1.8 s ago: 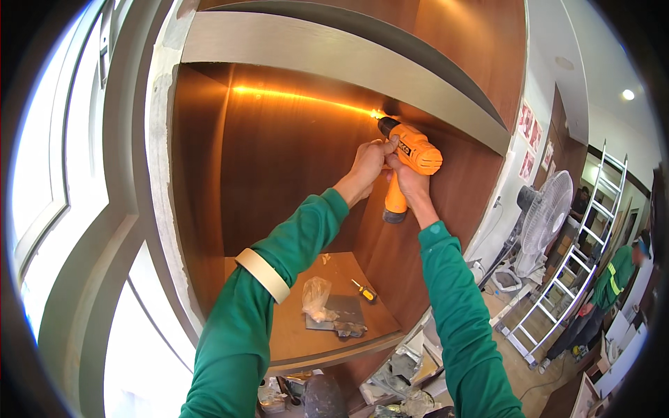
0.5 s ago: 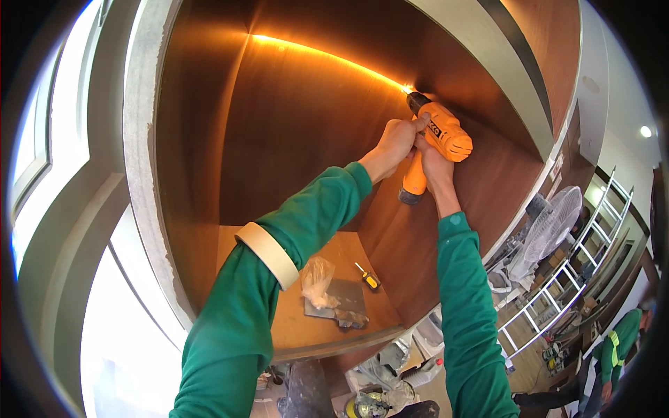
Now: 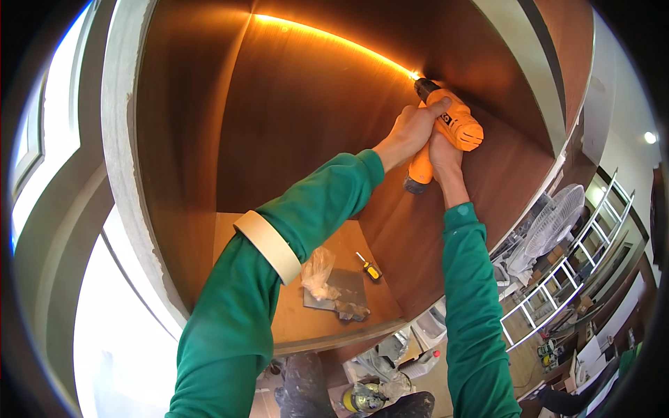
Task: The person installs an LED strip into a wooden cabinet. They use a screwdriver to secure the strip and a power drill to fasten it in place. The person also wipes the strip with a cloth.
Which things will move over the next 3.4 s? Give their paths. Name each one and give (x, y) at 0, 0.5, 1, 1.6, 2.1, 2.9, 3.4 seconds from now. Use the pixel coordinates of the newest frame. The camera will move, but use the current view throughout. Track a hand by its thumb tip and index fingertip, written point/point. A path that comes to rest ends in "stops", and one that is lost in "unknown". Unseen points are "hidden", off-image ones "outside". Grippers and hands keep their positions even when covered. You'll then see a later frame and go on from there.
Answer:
orange cordless drill: (450, 121) (443, 118) (445, 116) (446, 116) (438, 113) (462, 201) hidden
left hand: (445, 99)/(444, 123) (458, 108)/(450, 126) (478, 144)/(451, 127) (472, 143)/(454, 130) (466, 143)/(440, 130) (423, 124)/(408, 124) (390, 87)/(375, 95)
right hand: (426, 118)/(431, 108) (423, 118)/(427, 112) (421, 116)/(424, 111) (423, 116)/(425, 112) (416, 114)/(420, 108) (437, 197)/(437, 188) unknown

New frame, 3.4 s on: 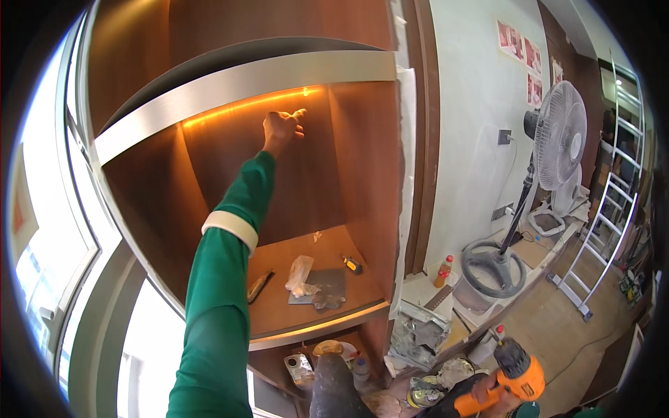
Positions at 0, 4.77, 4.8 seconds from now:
left hand: (303, 111)/(298, 123) (542, 340)/(550, 329) (525, 330)/(530, 315)

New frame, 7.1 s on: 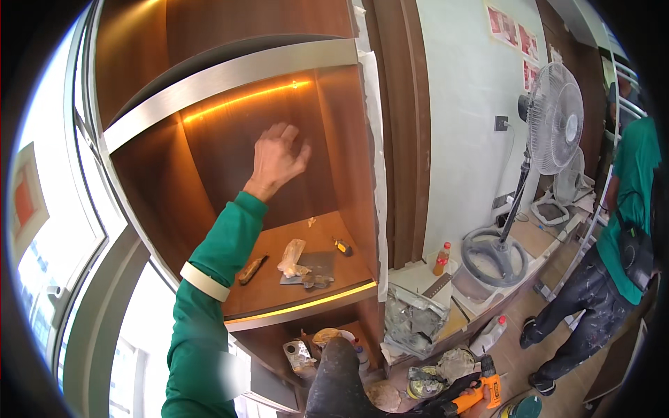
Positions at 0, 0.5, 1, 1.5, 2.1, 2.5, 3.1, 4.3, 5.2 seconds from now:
crumpled clear plastic bag: (292, 258) (292, 258) (292, 258) (292, 258) (292, 258) (292, 258) (293, 257) hidden (274, 246)
left hand: (304, 145)/(296, 141) (296, 166)/(294, 127) (300, 138)/(289, 103) (303, 123)/(294, 85) (301, 122)/(294, 83) (313, 199)/(313, 196) (290, 265)/(296, 259) (314, 248)/(317, 244) (322, 225)/(320, 225)

